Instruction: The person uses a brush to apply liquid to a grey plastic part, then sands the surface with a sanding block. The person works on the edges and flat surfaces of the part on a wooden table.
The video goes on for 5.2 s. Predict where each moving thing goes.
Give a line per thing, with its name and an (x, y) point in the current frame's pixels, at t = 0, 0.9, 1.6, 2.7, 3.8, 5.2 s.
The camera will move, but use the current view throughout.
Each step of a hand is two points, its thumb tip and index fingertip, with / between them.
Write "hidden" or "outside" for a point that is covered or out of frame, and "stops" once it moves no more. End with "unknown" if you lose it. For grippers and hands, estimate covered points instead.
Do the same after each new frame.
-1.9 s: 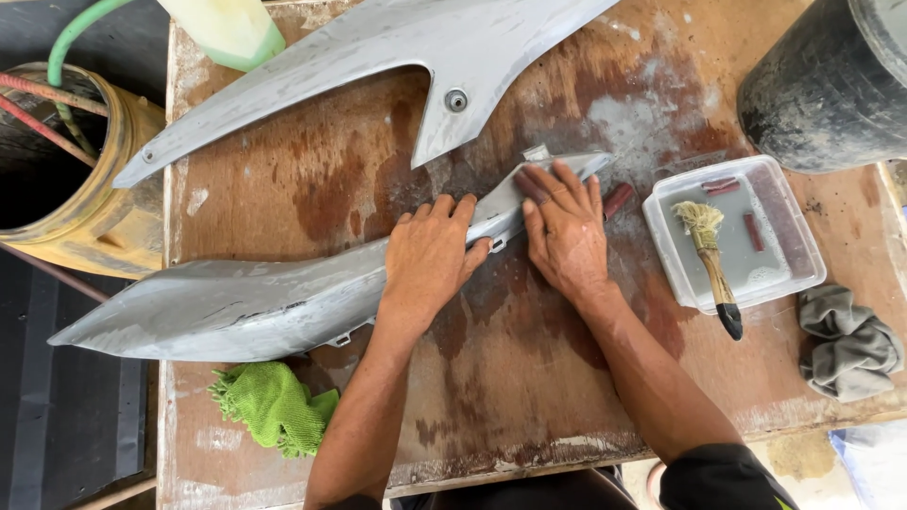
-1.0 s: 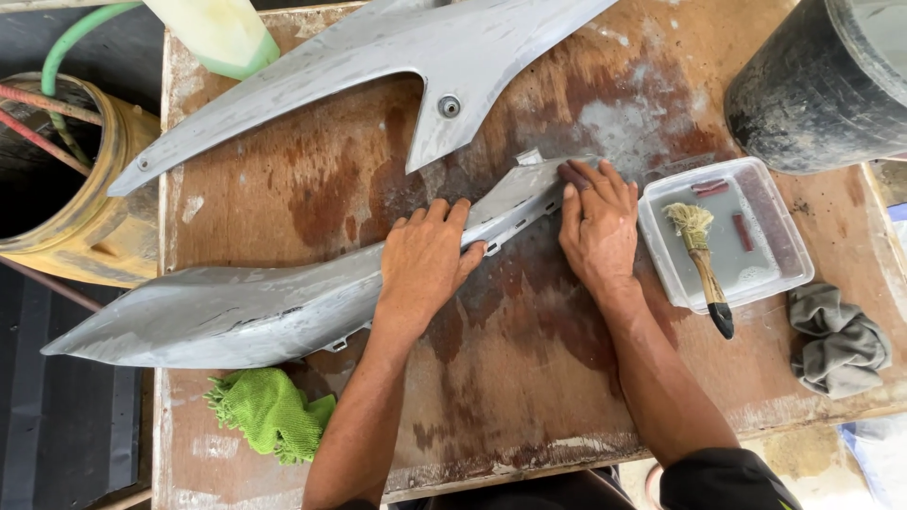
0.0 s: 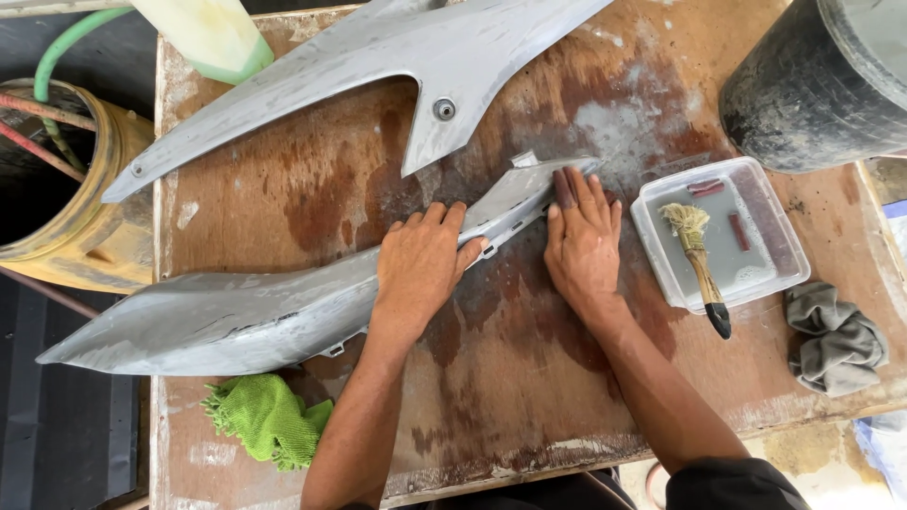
dark red sanding block: (564, 187) (562, 192) (544, 202) (543, 195) (510, 211) (500, 212)
right hand: (555, 209)/(556, 171) (554, 213)/(557, 176) (539, 221)/(531, 188) (539, 214)/(532, 183) (509, 225)/(496, 205) (498, 225)/(484, 211)

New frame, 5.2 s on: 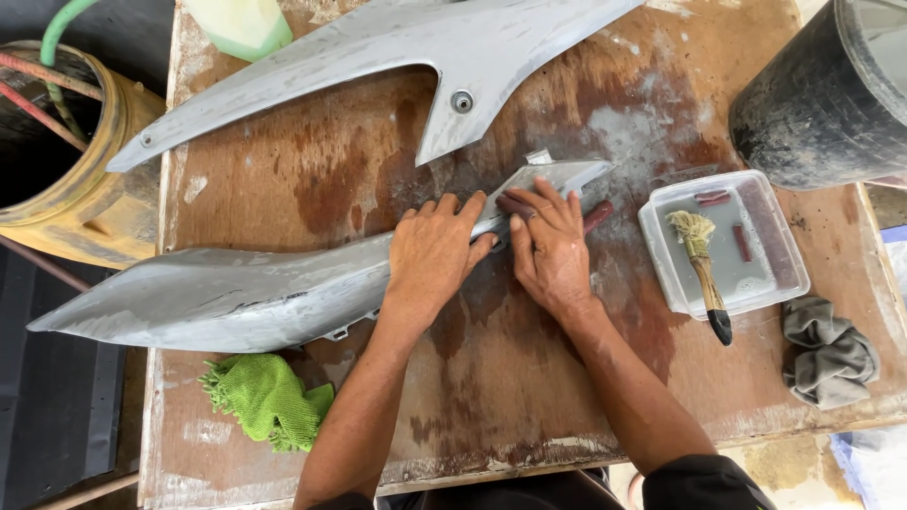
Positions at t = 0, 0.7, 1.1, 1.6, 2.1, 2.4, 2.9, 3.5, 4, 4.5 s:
dark red sanding block: (514, 205) (556, 181) (559, 171) (563, 180) (554, 180) (571, 170) (530, 180) (584, 165) (580, 171) (543, 194)
right hand: (512, 218)/(499, 203) (550, 197)/(544, 170) (553, 188)/(550, 162) (556, 196)/(550, 169) (550, 197)/(543, 176) (564, 187)/(559, 160) (525, 199)/(516, 170) (577, 183)/(574, 154) (573, 187)/(571, 160) (539, 211)/(530, 188)

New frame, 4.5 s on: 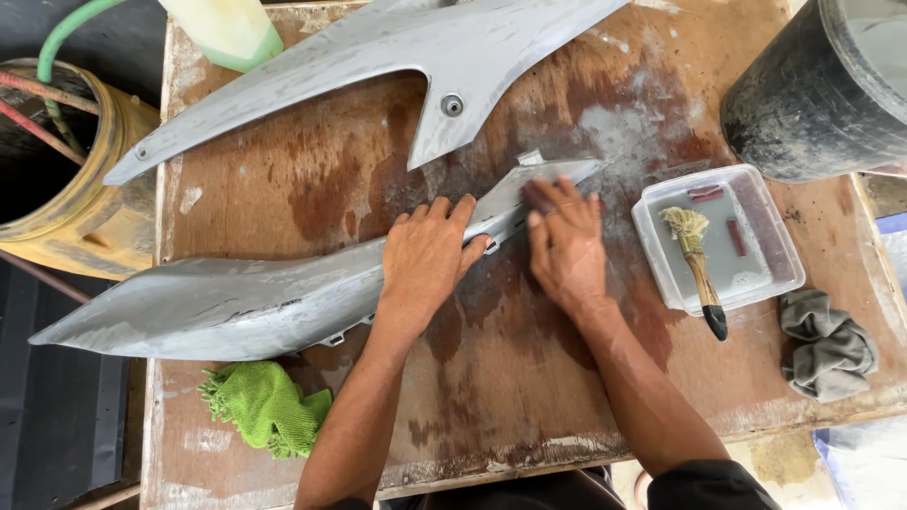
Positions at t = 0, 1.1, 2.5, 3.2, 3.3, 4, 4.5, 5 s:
long curved grey plastic fairing with tabs: (299, 299) (298, 300) (297, 298) (300, 300) (297, 302) (285, 285) (287, 299) (289, 314)
dark red sanding block: (537, 197) (525, 200) (571, 179) (540, 187) (555, 183) (570, 183) stops
left hand: (481, 240)/(465, 202) (478, 246)/(459, 202) (479, 245)/(459, 203) (484, 233)/(460, 207) (482, 236)/(460, 208) (461, 251)/(455, 210) (462, 258)/(452, 223) (488, 245)/(476, 214)
right hand: (533, 214)/(524, 191) (522, 217)/(511, 192) (564, 197)/(560, 167) (534, 206)/(526, 180) (549, 200)/(544, 174) (565, 201)/(560, 168) stops

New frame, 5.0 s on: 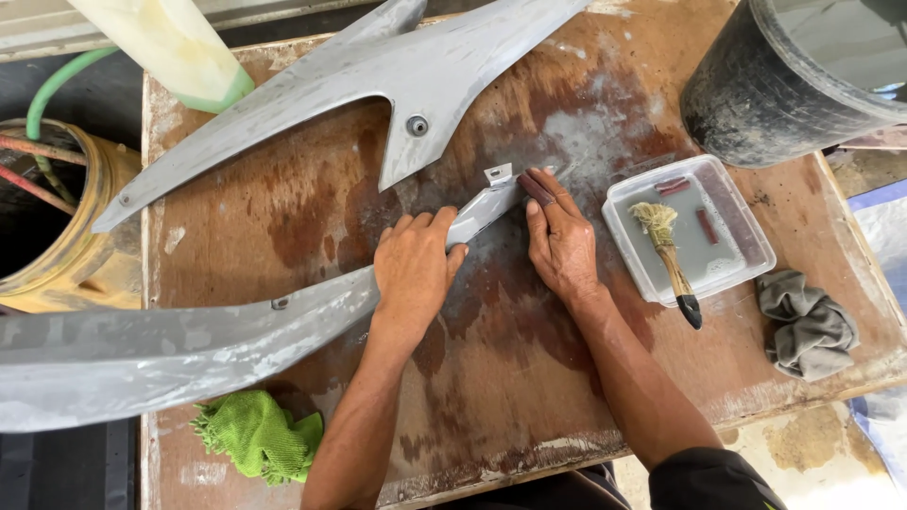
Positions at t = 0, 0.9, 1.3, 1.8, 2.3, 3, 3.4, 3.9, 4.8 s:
dark red sanding block: (534, 188) (539, 184) (544, 184) (551, 182) (522, 186) (513, 183) (517, 182) (511, 185) (529, 185)
right hand: (531, 202)/(522, 178) (531, 202)/(529, 170) (537, 202)/(536, 166) (541, 202)/(541, 167) (515, 204)/(507, 171) (509, 201)/(500, 168) (511, 199)/(503, 168) (507, 202)/(497, 170) (523, 200)/(516, 172)

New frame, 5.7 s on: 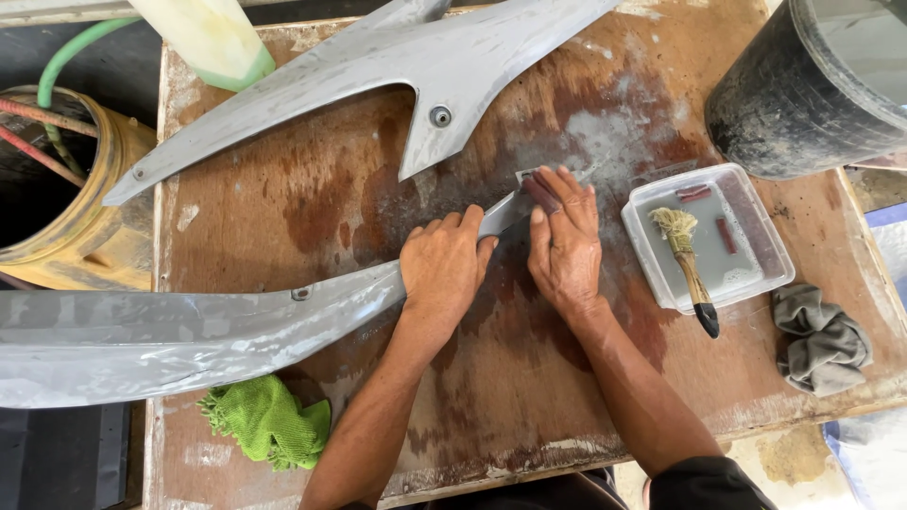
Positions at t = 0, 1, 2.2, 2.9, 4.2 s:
dark red sanding block: (540, 193) (559, 182) (560, 184) (551, 181) (526, 190)
right hand: (535, 207)/(526, 180) (550, 197)/(548, 170) (550, 201)/(549, 173) (542, 199)/(540, 167) (519, 210)/(514, 176)

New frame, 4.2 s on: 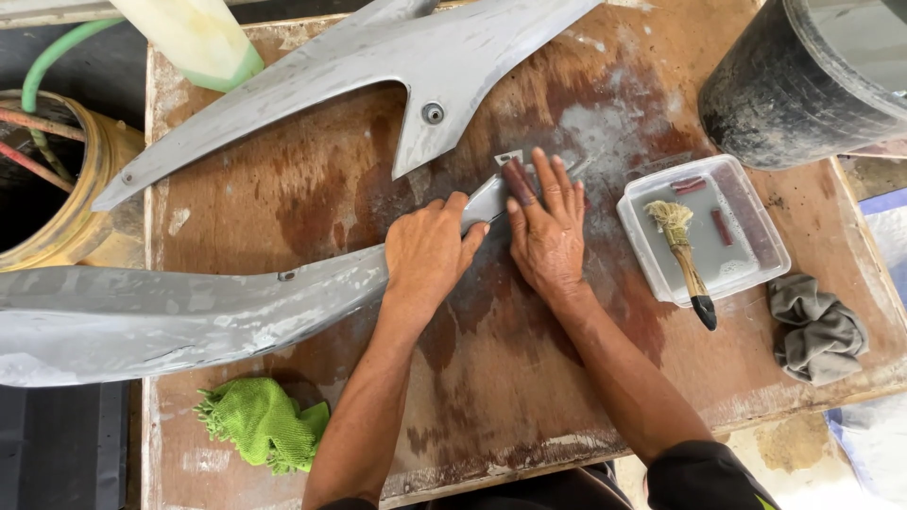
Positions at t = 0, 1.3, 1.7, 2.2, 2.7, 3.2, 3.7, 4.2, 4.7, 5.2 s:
long curved grey plastic fairing with tabs: (281, 309) (280, 309) (280, 309) (278, 310) (282, 302) (285, 296) (299, 290) (299, 288) (300, 283) (291, 285)
dark red sanding block: (517, 181) (508, 186) (543, 175) (562, 171) (527, 197) (527, 193) (543, 184) (488, 202) (503, 177) (523, 178)
left hand: (478, 231)/(457, 217) (476, 231)/(455, 216) (478, 231)/(455, 218) (477, 232)/(455, 218) (475, 228)/(454, 207) (474, 222)/(450, 198) (473, 218)/(448, 200) (473, 217)/(448, 201) (471, 215)/(449, 198) (463, 221)/(437, 198)
right hand: (511, 202)/(505, 168) (502, 206)/(496, 172) (532, 193)/(530, 160) (551, 187)/(550, 157) (521, 217)/(517, 183) (521, 215)/(517, 183) (535, 201)/(534, 179) (484, 221)/(475, 198) (500, 201)/(491, 174) (520, 198)/(513, 169)

